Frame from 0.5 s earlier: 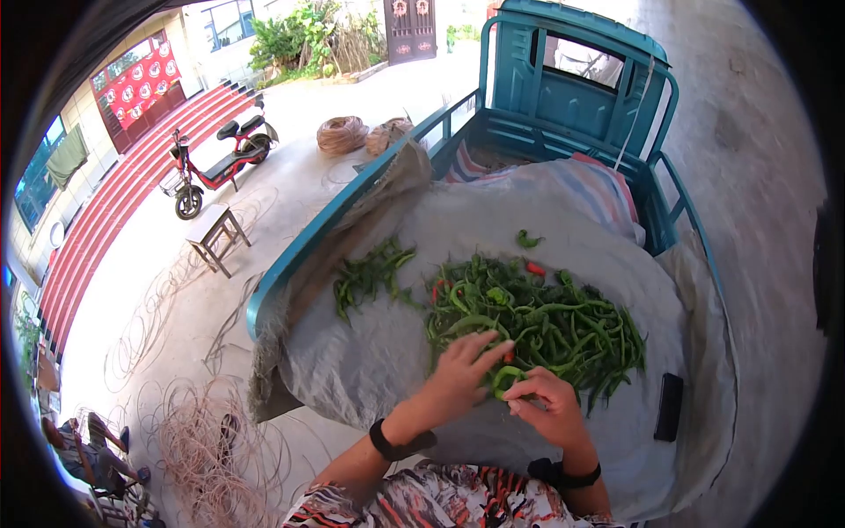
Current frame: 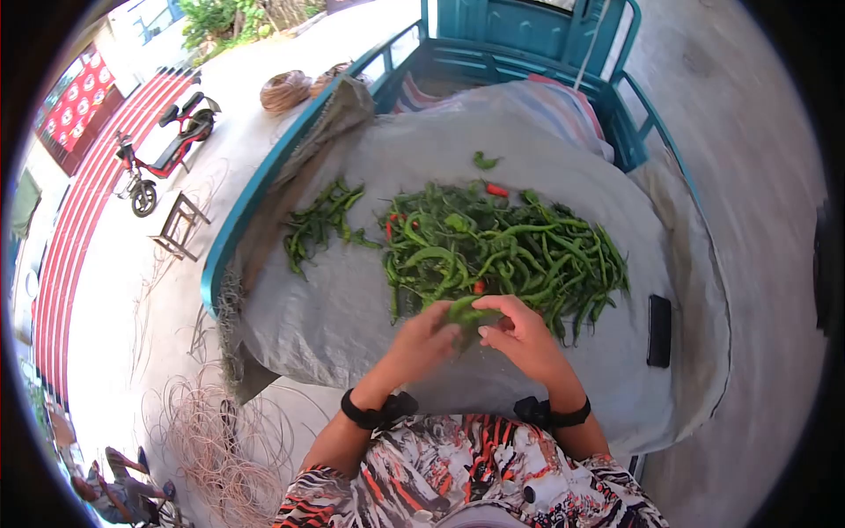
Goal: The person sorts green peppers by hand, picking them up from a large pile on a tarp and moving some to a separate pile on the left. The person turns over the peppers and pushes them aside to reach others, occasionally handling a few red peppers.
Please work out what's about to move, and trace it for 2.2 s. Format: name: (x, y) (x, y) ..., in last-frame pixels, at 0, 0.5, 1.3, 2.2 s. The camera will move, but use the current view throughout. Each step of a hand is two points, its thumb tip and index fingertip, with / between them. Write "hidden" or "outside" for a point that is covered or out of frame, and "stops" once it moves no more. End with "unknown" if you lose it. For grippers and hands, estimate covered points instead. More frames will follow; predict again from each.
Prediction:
long green pepper: hidden hidden (476, 294) (516, 290)
left hand: (455, 327)/(457, 308) (437, 299)/(436, 268) (448, 332)/(458, 311) (414, 259)/(397, 236)
right hand: (486, 329)/(481, 309) (539, 306)/(532, 292) (515, 313)/(514, 289) (536, 310)/(539, 284)

